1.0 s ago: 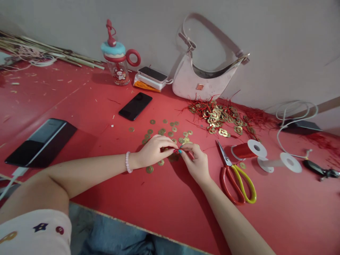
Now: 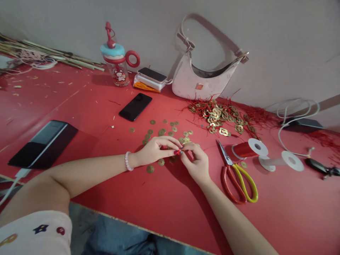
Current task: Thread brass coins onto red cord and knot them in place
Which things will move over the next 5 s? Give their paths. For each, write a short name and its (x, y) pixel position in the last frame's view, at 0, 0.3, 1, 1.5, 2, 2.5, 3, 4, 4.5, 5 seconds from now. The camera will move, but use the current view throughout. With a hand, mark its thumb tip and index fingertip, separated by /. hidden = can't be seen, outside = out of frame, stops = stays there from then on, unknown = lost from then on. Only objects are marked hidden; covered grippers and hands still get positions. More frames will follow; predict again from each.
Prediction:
left hand: (177, 152)/(180, 153) (175, 148)/(178, 146) (175, 147)/(177, 145) (175, 148)/(177, 146) (175, 149)/(178, 149) stops

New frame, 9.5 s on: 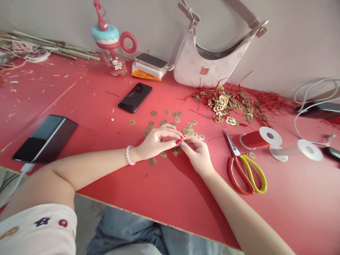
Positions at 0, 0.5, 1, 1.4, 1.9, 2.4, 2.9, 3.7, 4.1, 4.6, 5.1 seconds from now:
left hand: (179, 142)/(183, 142) (181, 143)/(184, 143) (178, 140)/(182, 141) (177, 136)/(180, 136) (176, 135)/(180, 133) (178, 137)/(181, 136) (178, 136)/(181, 134) (180, 139)/(183, 137) (179, 141)/(182, 141) stops
right hand: (180, 142)/(177, 139) (180, 143)/(179, 140) (178, 144)/(177, 142) (179, 145)/(179, 143) (181, 143)/(179, 140) (180, 144)/(181, 144) (188, 142)/(182, 142) (183, 144)/(180, 143) (181, 143)/(183, 143) stops

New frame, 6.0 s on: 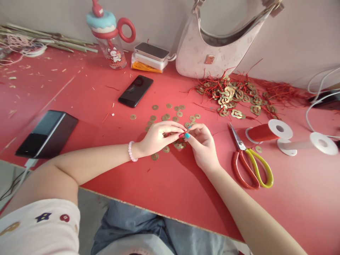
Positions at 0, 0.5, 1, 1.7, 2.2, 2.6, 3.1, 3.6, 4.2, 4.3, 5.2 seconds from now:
right hand: (186, 135)/(190, 131) (187, 135)/(184, 134) (186, 136)/(186, 135) (190, 135)/(190, 137) (189, 133)/(190, 136) (188, 133)/(189, 126) (187, 132)/(187, 128) (186, 138)/(186, 135) (187, 135)/(183, 132) stops

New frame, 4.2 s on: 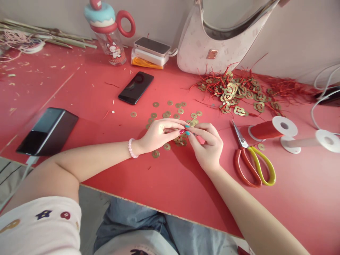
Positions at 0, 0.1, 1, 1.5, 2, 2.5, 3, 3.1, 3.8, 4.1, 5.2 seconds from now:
left hand: (182, 132)/(186, 131) (182, 131)/(187, 131) (183, 132)/(188, 135) (182, 130)/(188, 131) (181, 127)/(185, 128) (179, 124)/(183, 123) (179, 124)/(184, 123) (179, 124)/(184, 123) (181, 130)/(186, 130) (182, 132)/(187, 132) (183, 135)/(189, 131)
right hand: (188, 132)/(185, 130) (188, 132)/(185, 129) (186, 132)/(183, 130) (185, 129)/(182, 131) (186, 132)/(184, 134) (189, 134)/(187, 125) (192, 137)/(181, 126) (194, 136)/(181, 127) (190, 130)/(187, 131) stops

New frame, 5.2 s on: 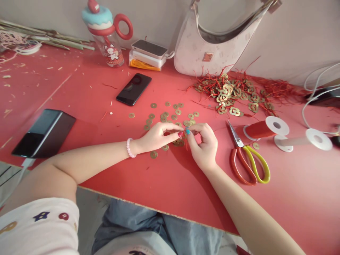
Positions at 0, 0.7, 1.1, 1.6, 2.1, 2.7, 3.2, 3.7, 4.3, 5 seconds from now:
left hand: (181, 135)/(186, 131) (179, 132)/(183, 132) (179, 131)/(182, 130) (179, 133)/(182, 132) (180, 137)/(182, 138) (178, 136)/(180, 134) (177, 133)/(182, 129) (179, 132)/(181, 128) (178, 133)/(178, 132) (177, 134)/(178, 133)
right hand: (190, 131)/(188, 133) (189, 132)/(190, 130) (184, 139)/(188, 129) (185, 137)/(184, 128) (187, 131)/(185, 131) (185, 138)/(188, 130) (189, 134)/(192, 130) (186, 133)/(184, 131) (185, 133)/(183, 134) (184, 136)/(182, 135)

